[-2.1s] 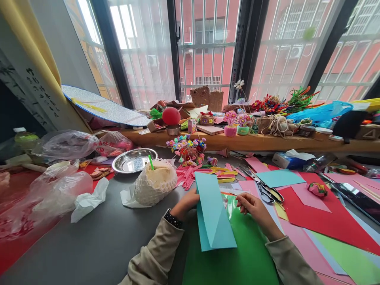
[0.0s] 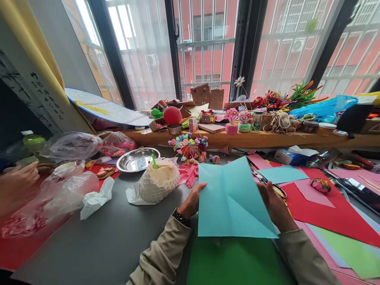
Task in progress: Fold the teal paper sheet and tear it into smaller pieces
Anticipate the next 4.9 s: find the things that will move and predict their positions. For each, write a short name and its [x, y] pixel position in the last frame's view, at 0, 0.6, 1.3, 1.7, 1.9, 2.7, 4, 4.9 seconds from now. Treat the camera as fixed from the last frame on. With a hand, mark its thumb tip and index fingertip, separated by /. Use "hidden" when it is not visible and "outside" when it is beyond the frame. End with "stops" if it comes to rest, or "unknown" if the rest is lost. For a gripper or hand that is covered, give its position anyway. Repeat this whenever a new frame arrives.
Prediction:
teal paper sheet: [233, 200] [225, 213] [231, 239] [226, 231] [221, 224] [220, 222] [230, 227] [234, 232]
left hand: [208, 183]/[214, 186] [217, 188]/[227, 192] [232, 205]/[233, 205] [219, 195]/[215, 196] [211, 191]/[208, 193] [221, 198]/[218, 200] [211, 195]/[209, 197] [225, 207]/[227, 209]
right hand: [265, 183]/[247, 184] [234, 196]/[232, 185] [230, 207]/[228, 215] [232, 209]/[234, 218] [235, 206]/[236, 214] [234, 206]/[235, 211] [236, 207]/[236, 211] [233, 207]/[231, 212]

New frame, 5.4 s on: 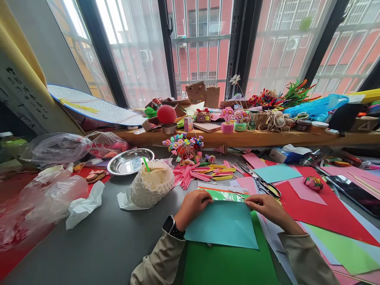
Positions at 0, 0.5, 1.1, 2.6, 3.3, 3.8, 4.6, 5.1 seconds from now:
teal paper sheet: [223, 223] [227, 227] [225, 234] [235, 229] [237, 226] [230, 214] [234, 225] [227, 212]
left hand: [211, 201]/[212, 202] [215, 206]/[216, 206] [217, 208]/[219, 209] [216, 201]/[217, 202] [217, 199]/[218, 200] [210, 193]/[210, 194] [212, 194]/[214, 194] [205, 189]/[207, 191]
right hand: [245, 202]/[244, 207] [238, 198]/[240, 194] [230, 208]/[228, 210] [232, 204]/[231, 206] [235, 201]/[235, 204] [247, 193]/[247, 194] [232, 202]/[232, 205] [250, 193]/[249, 197]

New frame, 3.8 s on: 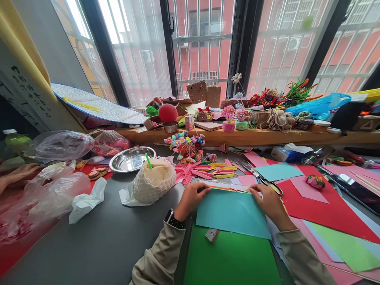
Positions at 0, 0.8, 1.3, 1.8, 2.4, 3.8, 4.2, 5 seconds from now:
teal paper sheet: [232, 211] [236, 222] [229, 210] [235, 231] [234, 225] [237, 228] [222, 205] [221, 206]
left hand: [211, 191]/[212, 192] [214, 191]/[215, 192] [207, 186]/[208, 189] [213, 192]/[215, 194] [212, 188]/[212, 191] [218, 192]/[218, 196] [201, 180]/[203, 182] [221, 194]/[222, 185]
right hand: [249, 191]/[248, 193] [233, 199]/[234, 203] [252, 191]/[251, 195] [233, 203]/[232, 208] [237, 200]/[236, 205] [233, 201]/[230, 204] [250, 192]/[246, 194] [246, 191]/[244, 193]

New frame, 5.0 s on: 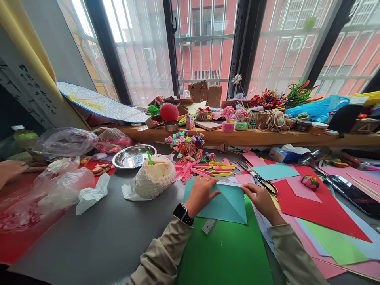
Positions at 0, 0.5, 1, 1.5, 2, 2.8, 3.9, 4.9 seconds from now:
teal paper sheet: [218, 202] [218, 198] [217, 191] [227, 193] [223, 184] [224, 187] [237, 168] [245, 177]
left hand: [218, 190]/[219, 182] [210, 178]/[211, 179] [207, 178]/[208, 174] [224, 188]/[235, 186] [200, 178]/[210, 182] unknown
right hand: [242, 188]/[240, 190] [249, 180]/[240, 181] [233, 189]/[228, 193] [235, 189]/[233, 194] [251, 180]/[248, 183] [230, 158]/[230, 150] [242, 156]/[236, 152] [248, 163]/[242, 159]

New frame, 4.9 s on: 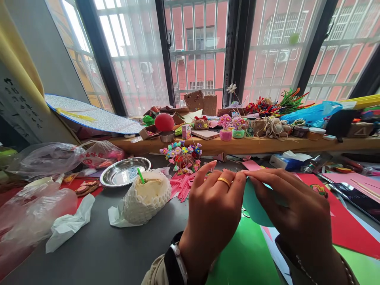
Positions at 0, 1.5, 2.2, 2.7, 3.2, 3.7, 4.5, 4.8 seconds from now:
teal paper sheet: [254, 202] [251, 212] [241, 249] [246, 249] [246, 249] [248, 247] [250, 245] [252, 244]
left hand: [241, 182]/[246, 177] [237, 189]/[239, 191] [236, 200]/[238, 202] [241, 205]/[243, 206] [242, 208]/[239, 206] [244, 213]/[235, 211] [246, 224]/[232, 214] [246, 221]/[228, 215]
right hand: [255, 182]/[248, 178] [250, 189]/[242, 187] [247, 201]/[246, 207] [250, 205]/[250, 210] [250, 210]/[252, 212] [250, 210]/[255, 213] [250, 207]/[251, 211] [250, 203]/[249, 205]

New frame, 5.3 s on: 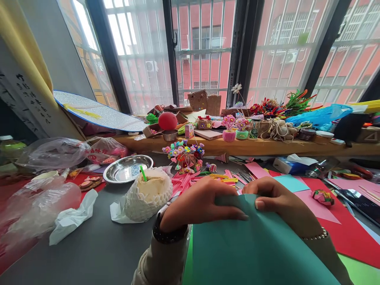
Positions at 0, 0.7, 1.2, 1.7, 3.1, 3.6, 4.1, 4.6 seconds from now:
teal paper sheet: [252, 244] [246, 225] [248, 228] [248, 228] [240, 172] [243, 186] [243, 185] [239, 176]
left hand: [248, 220]/[231, 215] [228, 189]/[217, 190] [228, 194]/[217, 195] [229, 193]/[219, 197] [213, 159]/[214, 157] [209, 159]/[208, 159] [209, 158]/[208, 160] [215, 162]/[213, 160]
right hand: [253, 203]/[252, 204] [264, 177]/[259, 175] [269, 183]/[262, 175] [262, 185]/[263, 179] [273, 164]/[273, 164] [275, 165]/[272, 163] [272, 164]/[268, 163] [271, 162]/[268, 162]

